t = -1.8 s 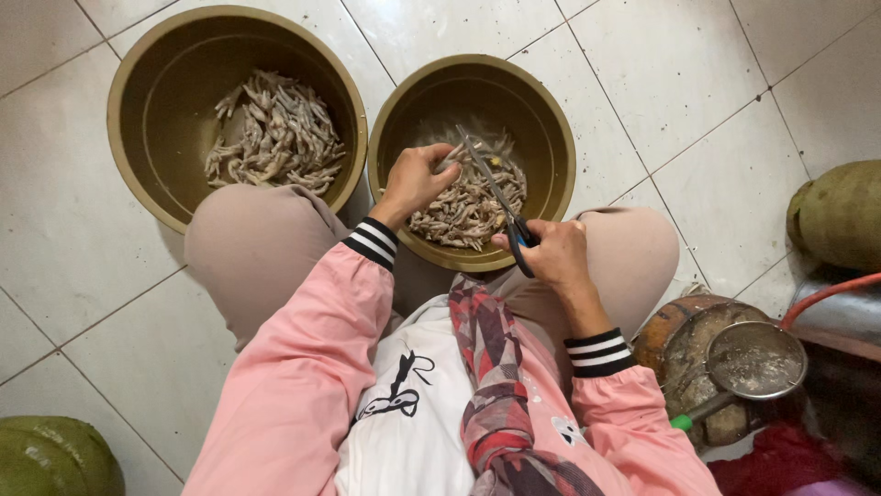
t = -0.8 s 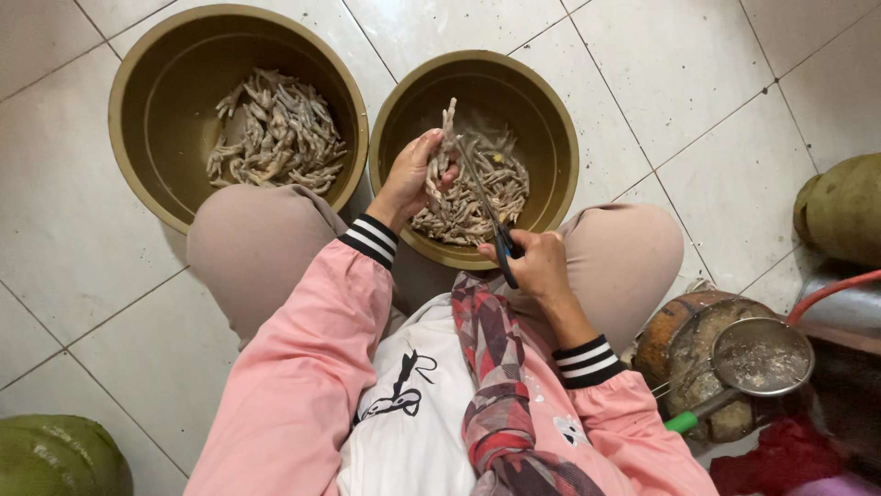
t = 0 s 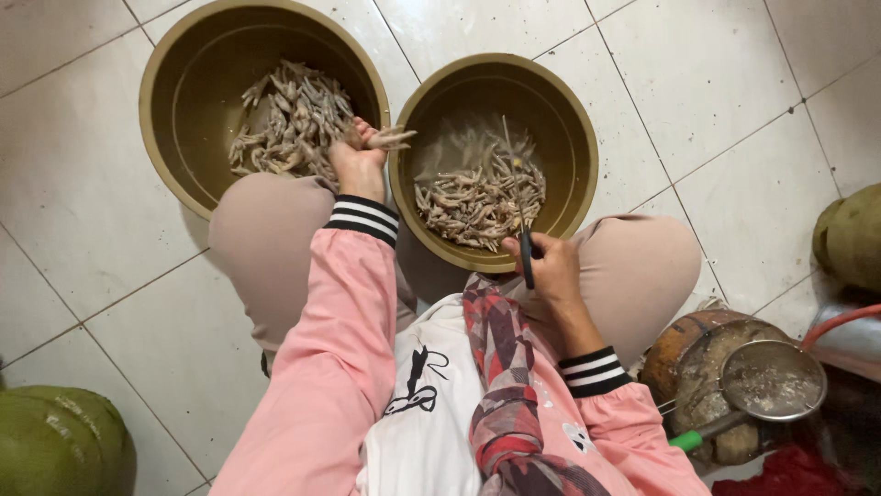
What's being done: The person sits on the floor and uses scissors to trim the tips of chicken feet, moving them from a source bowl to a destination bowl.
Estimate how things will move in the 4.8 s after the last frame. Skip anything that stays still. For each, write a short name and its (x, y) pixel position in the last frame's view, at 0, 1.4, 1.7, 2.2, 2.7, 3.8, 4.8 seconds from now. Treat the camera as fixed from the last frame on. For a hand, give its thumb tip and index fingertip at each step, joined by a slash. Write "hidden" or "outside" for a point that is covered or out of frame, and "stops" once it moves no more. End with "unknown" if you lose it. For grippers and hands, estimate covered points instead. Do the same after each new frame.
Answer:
black-handled scissors: (523, 227) (503, 230) stops
handful of pale chicken feet: (377, 139) (458, 146) (454, 150) (453, 153) (451, 149) (458, 152) (460, 169)
left hand: (350, 128)/(353, 122) (455, 141)/(463, 146) (451, 140)/(458, 146) (464, 143)/(467, 141) (465, 146)/(464, 147) (467, 153)/(468, 140) (471, 180)/(473, 171)
right hand: (498, 241)/(514, 266) (487, 259)/(517, 271) (493, 255)/(522, 273) (491, 255)/(518, 272) (491, 255)/(520, 273) (490, 262)/(519, 276) (490, 247)/(517, 272)

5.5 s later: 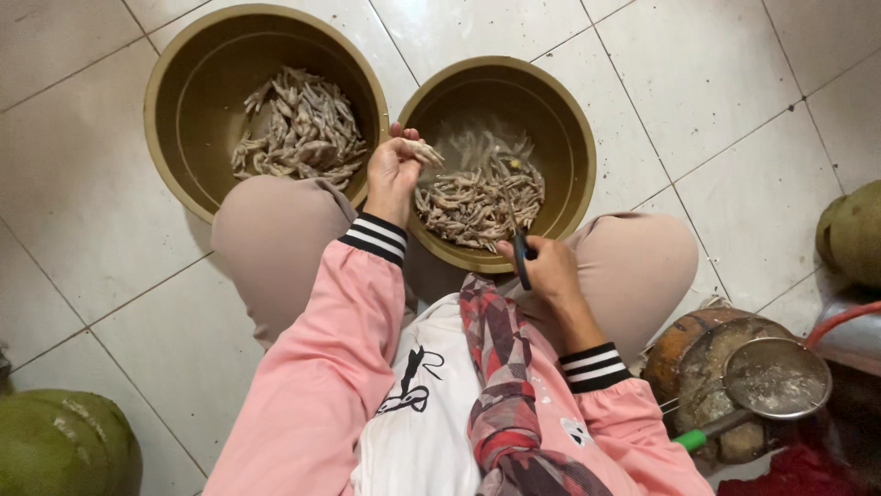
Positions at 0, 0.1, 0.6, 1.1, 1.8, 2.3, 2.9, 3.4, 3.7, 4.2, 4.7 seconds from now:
handful of pale chicken feet: (417, 150) (431, 142) (471, 142) (449, 141) (458, 142) (462, 150) (458, 151) (465, 160) (470, 165) (454, 158) (459, 160)
left hand: (415, 152)/(402, 124) (426, 145)/(409, 128) (466, 159)/(463, 145) (461, 149)/(462, 142) (470, 154)/(457, 155) (470, 152)/(472, 155) (468, 150)/(475, 152) (478, 165)/(480, 151) (479, 177)/(485, 160) (460, 162)/(471, 155) (463, 168)/(477, 156)

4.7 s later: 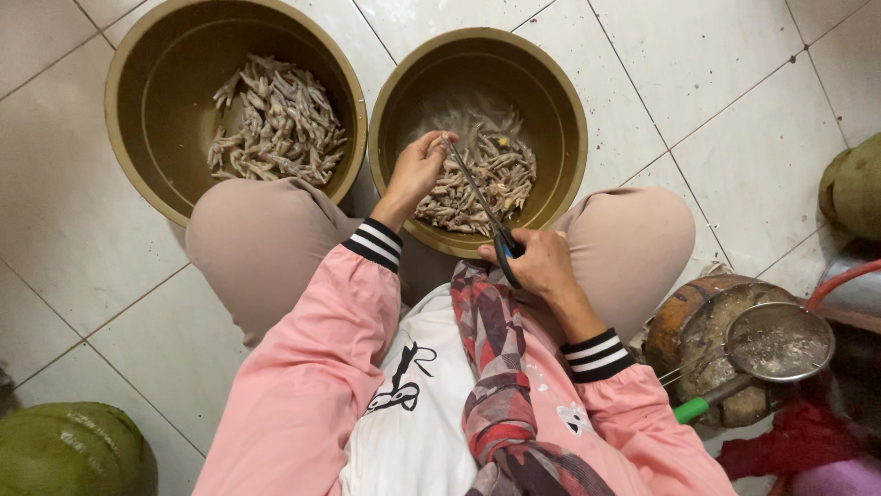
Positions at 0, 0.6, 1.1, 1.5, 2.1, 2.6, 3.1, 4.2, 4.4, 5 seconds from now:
black-handled scissors: (491, 220) (494, 212) (501, 206) (602, 98) (615, 103) (617, 98) (535, 113) (505, 214) (499, 215) (511, 212)
handful of pale chicken feet: (442, 146) (453, 151) (462, 174) hidden hidden hidden hidden hidden hidden hidden
handful of pale chicken feet: hidden hidden hidden hidden (506, 143) (475, 138) (479, 146) (439, 137) (440, 140) (429, 139)
left hand: (447, 154)/(460, 141) (460, 161)/(470, 146) (464, 175)/(463, 171) (372, 122)/(326, 100) (507, 159)/(500, 138) (485, 148)/(475, 135) (482, 163)/(494, 132) (452, 134)/(454, 118) (450, 138)/(453, 125) (438, 135)/(438, 127)
right hand: (478, 249)/(513, 261) (481, 235)/(513, 255) (495, 219)/(523, 244) (577, 124)/(605, 153) (596, 124)/(610, 151) (593, 116)/(605, 157) (500, 139)/(504, 136) (485, 246)/(520, 245) (481, 245)/(517, 245) (488, 240)/(518, 253)

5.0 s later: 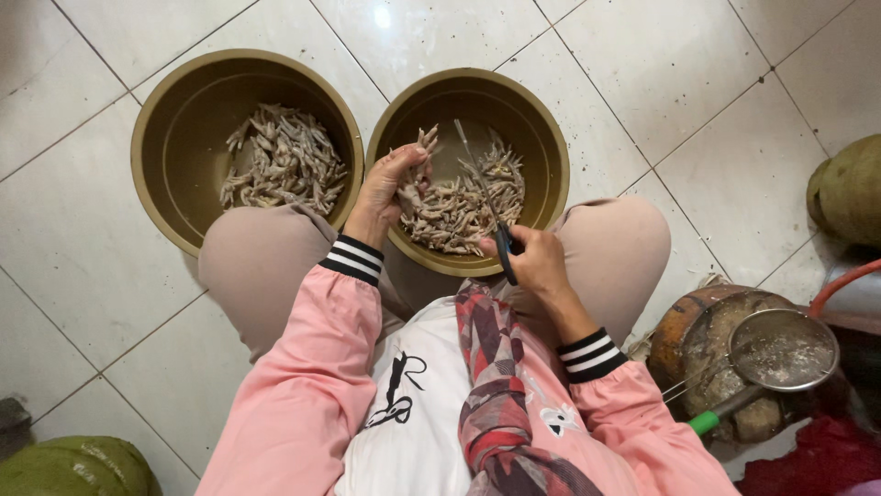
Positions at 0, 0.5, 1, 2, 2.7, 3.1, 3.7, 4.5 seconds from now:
black-handled scissors: (496, 219) (483, 229) (480, 218) (501, 207) (480, 221) stops
handful of pale chicken feet: (418, 158) (416, 165) (427, 161) (419, 169) (398, 157) (416, 157) (429, 161) (423, 167)
left hand: (426, 154)/(426, 148) (426, 147)/(422, 153) (442, 157)/(439, 151) (429, 161)/(433, 144) (404, 137)/(400, 132) (421, 142)/(416, 138) (429, 147)/(435, 140) (431, 143)/(431, 152)
right hand: (476, 246)/(506, 258) (469, 250)/(497, 265) (464, 243)/(493, 254) (479, 227)/(501, 251) (464, 250)/(494, 261) (467, 255)/(499, 262) (467, 249)/(499, 256) (465, 245)/(497, 261)

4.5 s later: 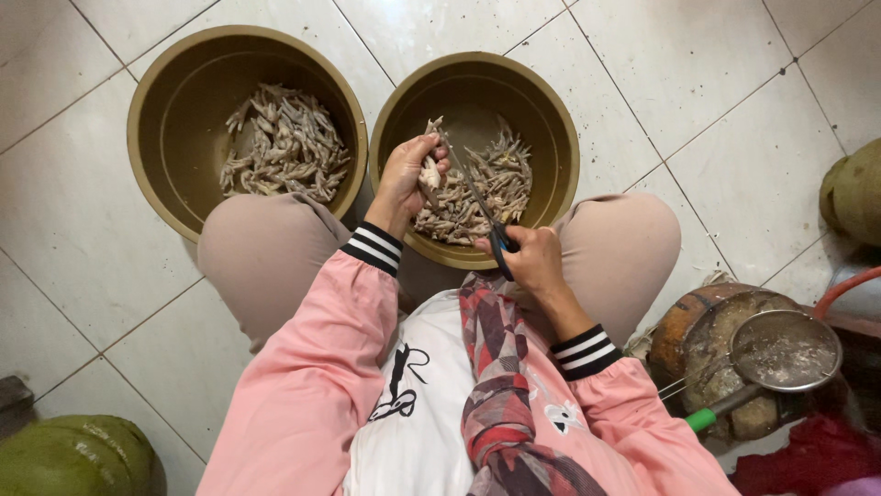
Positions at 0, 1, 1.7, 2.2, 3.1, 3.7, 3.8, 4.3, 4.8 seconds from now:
black-handled scissors: (489, 219) (497, 214) (494, 211) (493, 185) (523, 134) (496, 191) (491, 213) (486, 220) (483, 216)
handful of pale chicken feet: (431, 158) (437, 167) (445, 171) (427, 166) (467, 164) (428, 135) (425, 132) (428, 139) (438, 147)
left hand: (440, 133)/(439, 142) (443, 147)/(433, 135) (454, 150)/(453, 139) (427, 168)/(426, 140) (323, 124)/(344, 132) (442, 142)/(442, 129) (439, 135)/(438, 130) (442, 140)/(439, 149) (454, 140)/(457, 149)
right hand: (472, 241)/(504, 258) (479, 239)/(511, 254) (479, 234)/(509, 252) (465, 220)/(478, 229) (482, 163)/(486, 157) (472, 218)/(483, 226) (470, 242)/(488, 246) (468, 247)/(495, 260) (464, 239)/(489, 255)

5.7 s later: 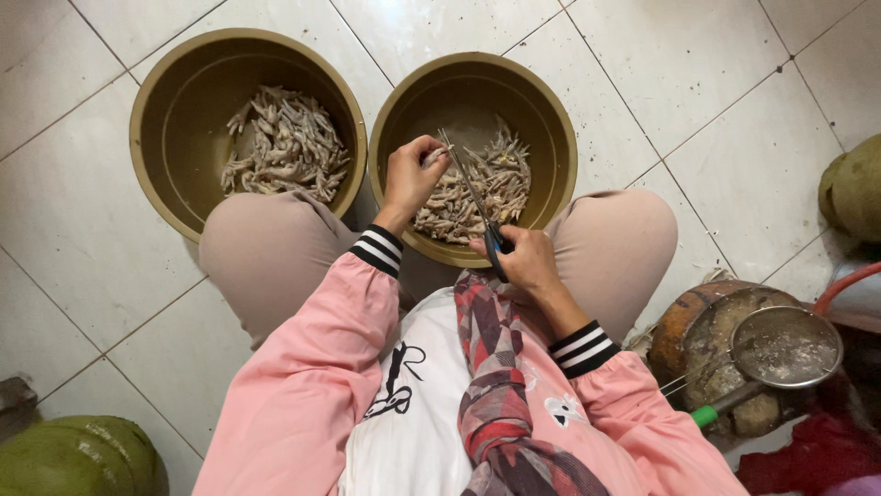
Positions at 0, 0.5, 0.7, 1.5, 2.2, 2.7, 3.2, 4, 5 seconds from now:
handful of pale chicken feet: (434, 156) (437, 142) (445, 144) (446, 155) (384, 147) (418, 124) (433, 125) (440, 138) (425, 142)
left hand: (448, 160)/(449, 149) (434, 151)/(442, 129) (446, 151)/(451, 134) (450, 167)/(456, 149) (384, 151)/(368, 122) (426, 136)/(410, 104) (440, 137)/(430, 112) (445, 141)/(445, 144) (432, 146)/(430, 134)

